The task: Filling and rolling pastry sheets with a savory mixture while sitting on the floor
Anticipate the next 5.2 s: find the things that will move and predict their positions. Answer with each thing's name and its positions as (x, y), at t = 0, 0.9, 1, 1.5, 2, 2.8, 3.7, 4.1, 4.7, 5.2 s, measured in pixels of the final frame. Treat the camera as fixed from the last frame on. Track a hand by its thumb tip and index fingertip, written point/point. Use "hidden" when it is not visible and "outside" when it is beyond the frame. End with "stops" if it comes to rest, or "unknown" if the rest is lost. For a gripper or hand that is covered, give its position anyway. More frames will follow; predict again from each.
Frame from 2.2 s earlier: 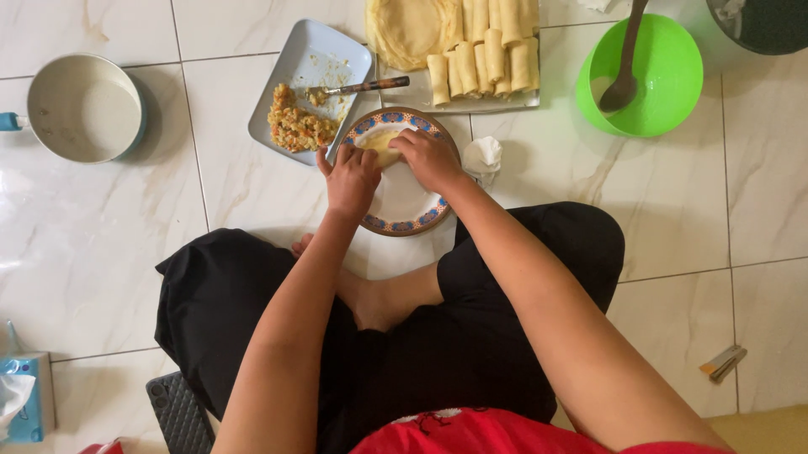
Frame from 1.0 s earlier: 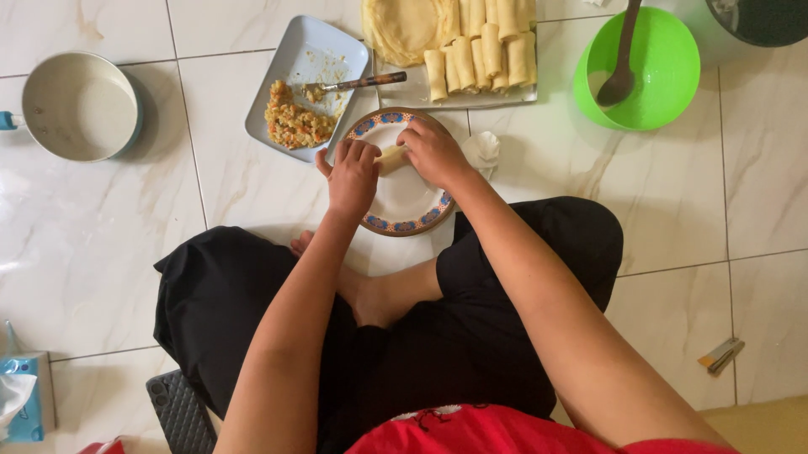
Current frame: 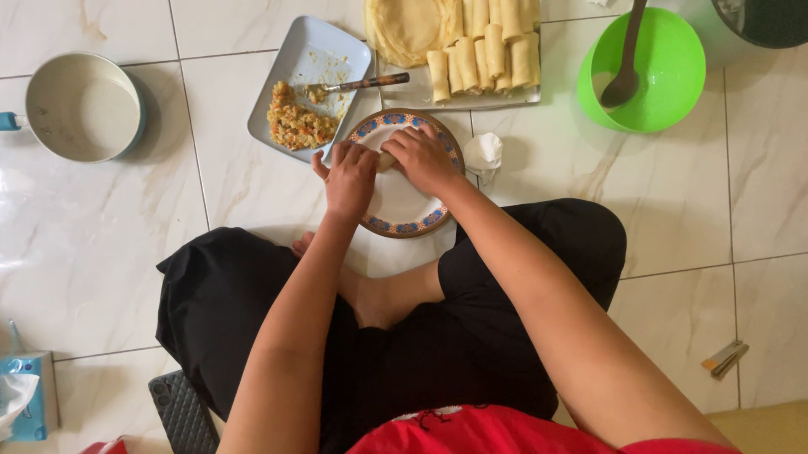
rolled filled pastry: (385, 160) (382, 149) (388, 150) (394, 137) (395, 140) (436, 66) (450, 65) stops
thin round pastry sheet: (412, 23) (412, 23) (412, 23) (412, 23) (412, 23) (412, 23) (412, 23) (409, 9) (410, 7) (415, 4)
left hand: (373, 157)/(372, 163) (364, 153)/(363, 147) (365, 153)/(364, 145) (382, 153)/(383, 140) (393, 147)/(385, 137) (446, 80)/(433, 61) (402, 58)/(411, 51) (406, 47)/(404, 54) (394, 25)/(397, 33) (400, 12)/(403, 17)
right hand: (393, 166)/(391, 153) (393, 161)/(390, 143) (392, 164)/(392, 142) (400, 135)/(391, 126) (406, 140)/(396, 131) (448, 73)/(454, 52) (456, 67)/(456, 49) (459, 62)/(457, 46) (456, 64)/(452, 47) (437, 23)/(429, 36)

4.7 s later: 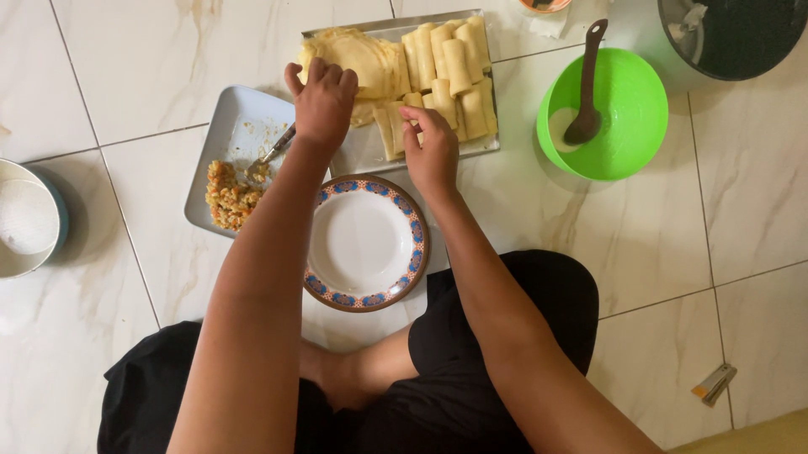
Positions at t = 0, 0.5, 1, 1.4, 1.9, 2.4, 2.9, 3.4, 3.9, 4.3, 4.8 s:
thin round pastry sheet: (353, 64) (357, 65) (350, 55) (340, 70) (357, 167) (353, 207) (350, 222) (351, 227) (353, 229) (350, 232) (352, 236)
left hand: (339, 83)/(343, 93) (342, 74)/(345, 81) (328, 100)/(331, 97) (303, 94)/(282, 59) (340, 169)/(331, 158) (330, 199)/(328, 191) (344, 251)/(341, 252) (346, 256)/(339, 255) (344, 258)/(339, 258) (349, 257)/(347, 254) (351, 249)/(348, 242)
right hand: (409, 126)/(402, 110) (384, 82)/(379, 90) (365, 56)/(387, 41) (365, 60)/(351, 62) (382, 166)/(376, 160) (381, 177)/(377, 172) (379, 234)/(379, 234) (380, 243)/(380, 245) (385, 245)/(383, 248) (377, 249)/(379, 250) (335, 152)/(317, 134)

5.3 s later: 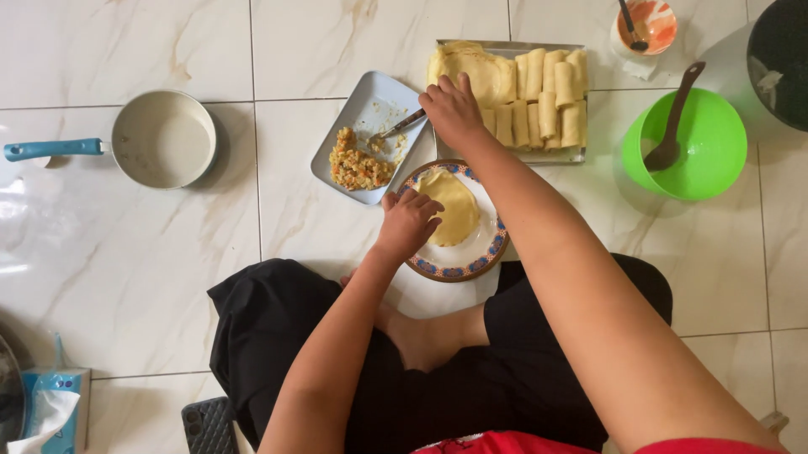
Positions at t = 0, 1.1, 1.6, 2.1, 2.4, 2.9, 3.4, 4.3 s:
metal fork with brown handle: (404, 124) (393, 128) (412, 131) (433, 123) (420, 153) (413, 165) (471, 191) (488, 212)
left hand: (437, 219)/(438, 211) (420, 212)/(415, 203) (416, 210)/(411, 200) (415, 213)/(411, 201) stops
right hand: (439, 105)/(433, 107) (414, 135)/(406, 125) (430, 140)/(424, 126) (446, 138)/(450, 125) (428, 162)/(431, 156) (423, 167)/(422, 171) (500, 200)/(496, 193) (509, 221)/(502, 205)

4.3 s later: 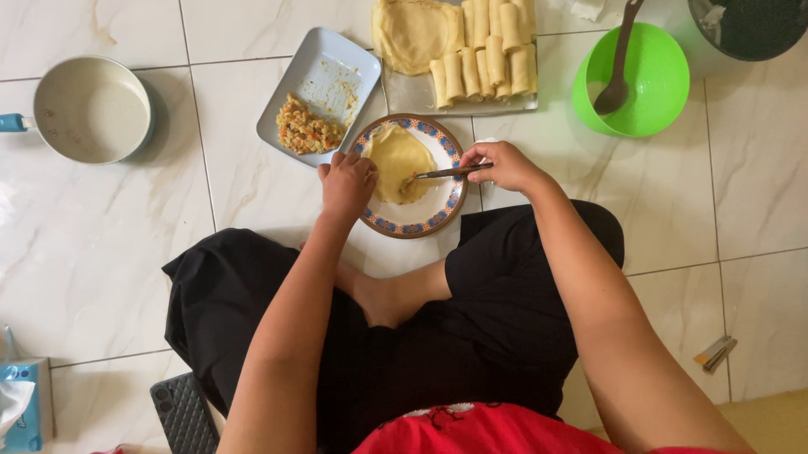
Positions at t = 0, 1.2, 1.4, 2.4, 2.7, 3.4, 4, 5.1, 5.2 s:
metal fork with brown handle: (447, 173) (449, 168) (448, 167) (456, 164) (456, 159) stops
left hand: (374, 180)/(371, 174) (377, 175)/(378, 174) (381, 181)/(385, 178) (380, 181)/(379, 177) (377, 185)/(382, 177) (380, 192)/(387, 184) (401, 177)/(396, 171) (404, 178)/(396, 158) (396, 175)/(390, 158)
right hand: (469, 180)/(461, 165) (470, 176)/(462, 160) (471, 175)/(463, 159) (479, 172)/(473, 155) (477, 167)/(473, 150) (484, 167)/(479, 152) (477, 165)/(476, 150) stops

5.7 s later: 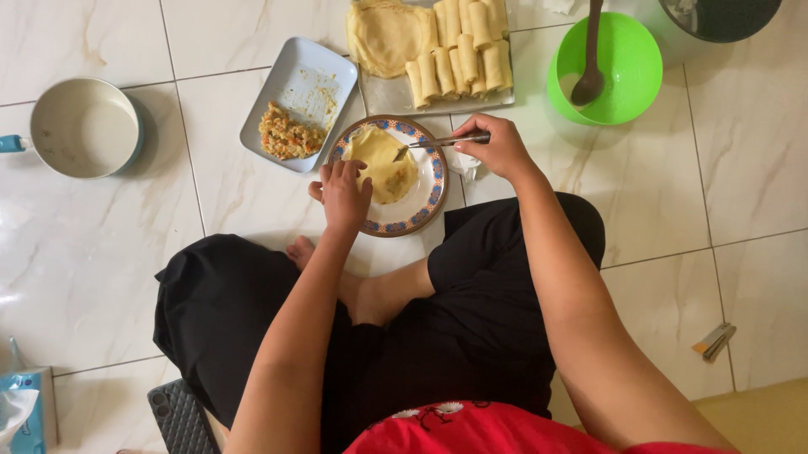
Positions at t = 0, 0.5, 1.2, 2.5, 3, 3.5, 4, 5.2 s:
metal fork with brown handle: (442, 141) (426, 121) (352, 112) (353, 103) stops
left hand: (367, 183)/(363, 169) (383, 199)/(373, 189) (386, 204)/(380, 194) (379, 192)/(375, 198) (379, 195)/(376, 197) (381, 198)/(378, 199) (380, 199)/(376, 200) (402, 211)/(389, 197)
right hand: (457, 149)/(457, 136) (443, 125)/(444, 116) (388, 98)/(391, 97) (404, 157)/(407, 147) (406, 158)/(395, 140) (403, 153)/(404, 145) (412, 163)/(410, 163) (413, 171)/(418, 171)

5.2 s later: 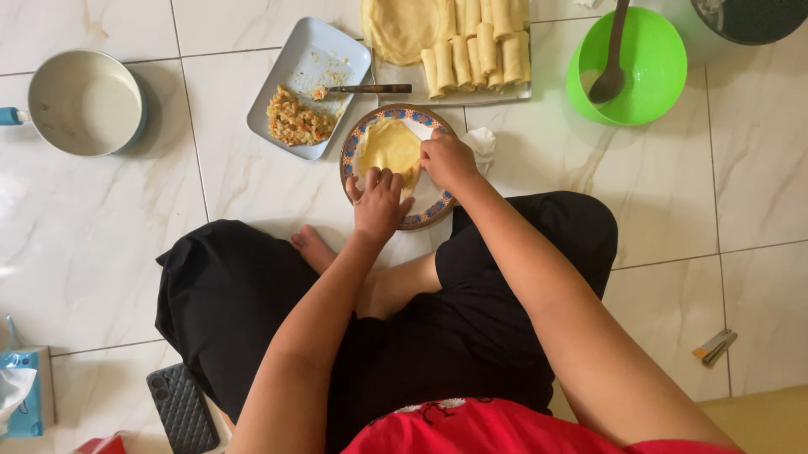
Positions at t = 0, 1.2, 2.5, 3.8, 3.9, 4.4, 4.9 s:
left hand: (409, 203)/(397, 189) (405, 181)/(391, 174) (400, 177)/(401, 180) stops
right hand: (422, 163)/(427, 163) (422, 160)/(430, 156) (407, 163)/(406, 165) (413, 152)/(418, 148) (410, 150)/(416, 143) (408, 149)/(415, 131) (421, 134)/(424, 125)

